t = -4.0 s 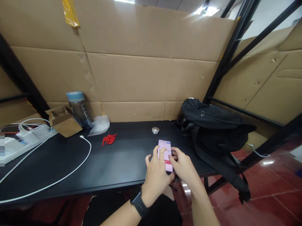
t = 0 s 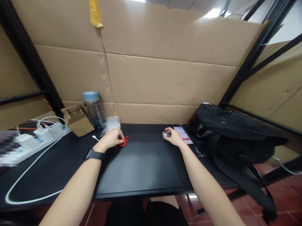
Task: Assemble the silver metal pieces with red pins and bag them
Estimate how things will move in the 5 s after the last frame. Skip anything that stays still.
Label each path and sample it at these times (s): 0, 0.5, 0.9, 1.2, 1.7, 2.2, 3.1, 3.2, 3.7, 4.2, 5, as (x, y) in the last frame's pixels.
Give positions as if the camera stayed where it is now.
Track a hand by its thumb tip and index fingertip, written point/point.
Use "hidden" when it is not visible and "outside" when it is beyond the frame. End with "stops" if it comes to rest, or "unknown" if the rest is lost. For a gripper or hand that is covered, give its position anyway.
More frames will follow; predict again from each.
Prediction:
silver metal disc: (166, 134) (165, 133) (155, 127) (149, 125) (148, 129) (147, 131) (151, 134) (151, 137) stops
small red pin: hidden hidden (141, 128) (147, 128) (147, 129) hidden hidden hidden hidden (154, 134) (154, 135)
left hand: (124, 140)/(124, 140) (124, 136)/(124, 138) (140, 128)/(138, 129) (147, 128)/(146, 128) (146, 130)/(146, 131) (146, 131)/(146, 132) (134, 124)/(136, 125) (129, 124)/(131, 125) (126, 136)/(125, 137) (130, 133)/(130, 134) (139, 139)/(138, 139)
right hand: (165, 138)/(165, 131) (165, 136)/(164, 132) (154, 130)/(155, 125) (150, 130)/(152, 122) (148, 135)/(149, 127) (147, 136)/(149, 129) (154, 134)/(155, 136) (154, 136)/(156, 138) (153, 135)/(154, 137) (156, 128)/(155, 130) (165, 137)/(164, 132)

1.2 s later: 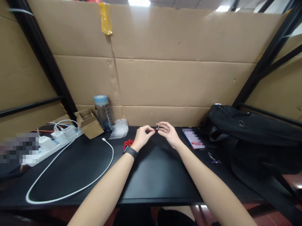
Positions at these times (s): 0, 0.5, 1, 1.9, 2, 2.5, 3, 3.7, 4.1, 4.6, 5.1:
silver metal disc: (158, 127) (156, 131) (155, 134) (159, 137) (160, 140) stops
silver metal disc: hidden hidden hidden hidden hidden hidden hidden (174, 137) (174, 136) (164, 130) (158, 133)
small red pin: (155, 130) (154, 131) hidden hidden hidden hidden (162, 137) (161, 137) (161, 137) (161, 137) hidden
small red pin: hidden hidden hidden hidden hidden hidden hidden hidden (145, 140) (152, 135) (154, 134)
left hand: (155, 130)/(154, 130) (154, 132)/(154, 133) (154, 133)/(154, 134) (142, 126)/(143, 127) (137, 126)/(139, 127) (134, 138)/(133, 138) (138, 135)/(138, 136) (147, 141)/(146, 142) (142, 139)/(144, 140) (150, 135)/(151, 135) (155, 134)/(156, 136)
right hand: (158, 132)/(160, 123) (156, 137)/(157, 129) (155, 138)/(157, 131) (162, 137)/(163, 139) (163, 138)/(165, 140) (161, 138)/(163, 140) (164, 130)/(163, 132) (174, 140)/(172, 134) (175, 140)/(172, 133) (165, 136)/(164, 127) (158, 139)/(157, 129)

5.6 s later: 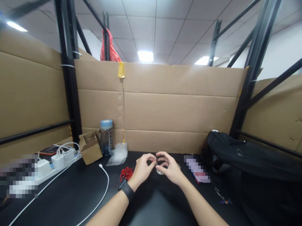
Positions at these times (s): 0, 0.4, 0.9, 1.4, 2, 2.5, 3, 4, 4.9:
silver metal disc: (160, 171) (160, 171) (160, 171) (160, 171) (157, 171) (154, 171) (151, 174) stops
silver metal disc: (157, 161) (157, 160) (157, 161) (158, 163) (159, 167) (161, 168) (159, 170) stops
left hand: (155, 163)/(156, 162) (155, 161)/(156, 161) (155, 161)/(155, 162) (156, 163)/(156, 164) (157, 168)/(158, 166) (157, 175)/(158, 171) (152, 172)/(152, 172) (117, 165)/(116, 157) (117, 154)/(115, 151)
right hand: (157, 168)/(157, 156) (157, 167)/(158, 156) (158, 162)/(158, 162) (159, 164)/(158, 167) (158, 170)/(159, 172) (160, 170)/(159, 171) (160, 168)/(158, 166) stops

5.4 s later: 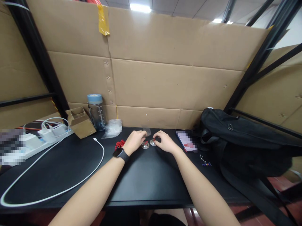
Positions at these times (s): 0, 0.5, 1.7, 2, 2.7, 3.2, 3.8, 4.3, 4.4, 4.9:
silver metal disc: (145, 145) hidden (145, 139) (146, 137) (148, 134) (148, 137) (150, 137) (155, 137) (154, 138) (153, 139)
silver metal disc: (152, 143) (153, 143) (156, 143) (152, 137) (150, 134) (150, 137) (151, 137) (156, 138) (155, 138) (154, 140)
left hand: (144, 138)/(147, 137) (147, 145)/(146, 146) (141, 138)/(143, 137) (143, 137)/(145, 138) (146, 133)/(147, 136) (146, 136)/(146, 137) (145, 139)/(146, 140) (145, 146)/(148, 141) stops
right hand: (156, 142)/(153, 139) (157, 143)/(153, 143) (159, 141)/(159, 143) (155, 136)/(155, 138) (152, 134)/(151, 135) (150, 136)/(149, 130) (148, 141)/(148, 135) (153, 140)/(152, 133) (153, 141)/(152, 133) (152, 143)/(151, 136)

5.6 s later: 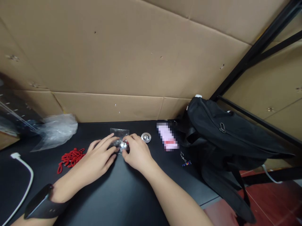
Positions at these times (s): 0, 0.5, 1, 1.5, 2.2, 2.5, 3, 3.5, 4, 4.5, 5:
silver metal disc: (124, 146) (124, 147) (126, 148) (125, 149) (114, 149) (114, 150) (111, 146) (108, 146) (108, 149) stops
silver metal disc: (125, 146) (125, 147) (127, 149) (126, 150) (116, 150) (116, 149) (112, 146) (110, 146) (110, 148) stops
small clear plastic bag: (119, 136) (119, 136) (115, 137) (114, 138) (112, 139) (113, 140) (117, 141) (113, 147) (112, 148) (113, 146) (112, 148)
left hand: (115, 155)/(120, 150) (116, 157)/(123, 152) (115, 156)/(122, 149) (116, 153)/(120, 146) (114, 151)/(120, 142) (116, 152)/(119, 142) (116, 152)/(118, 140) (111, 148)/(115, 140) (108, 147)/(110, 147) (107, 148)/(111, 136) (112, 151)/(112, 146)
right hand: (126, 149)/(124, 141) (124, 152)/(124, 144) (126, 152)/(124, 143) (125, 153)/(125, 145) (121, 154)/(119, 146) (124, 148)/(124, 139) (120, 144)/(124, 132) (116, 147)/(118, 137) (121, 146)/(121, 146) (126, 141)/(124, 131) (124, 145)/(120, 142)

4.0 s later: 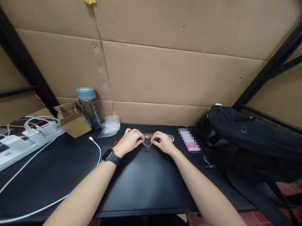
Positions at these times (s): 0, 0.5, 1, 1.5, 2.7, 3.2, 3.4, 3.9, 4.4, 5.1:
silver metal disc: (148, 138) (148, 139) (148, 140) (150, 140) (124, 127) stops
silver metal disc: (149, 138) (150, 139) (149, 140) (151, 140) (126, 127) stops
silver metal disc: (171, 138) (171, 138) (171, 138) (171, 138) (166, 138) (163, 137) (158, 136) (152, 137) stops
small clear plastic bag: (148, 140) (149, 139) (148, 140) (149, 139) (125, 127) stops
left hand: (143, 141)/(144, 141) (142, 141)/(144, 133) (145, 144)/(145, 141) (145, 148)/(154, 142) (124, 148)/(126, 144) (141, 142)/(141, 142) (146, 140)/(148, 140) (147, 136)/(148, 136) (149, 136)/(150, 138) (150, 138)/(150, 138)
right hand: (152, 141)/(151, 142) (155, 139)/(154, 130) (153, 142)/(150, 139) (154, 139)/(152, 137) (165, 143)/(162, 136) (163, 143)/(162, 136) (158, 142)/(156, 132) (151, 145)/(151, 132) (149, 146)/(151, 133) (153, 139)/(152, 140)

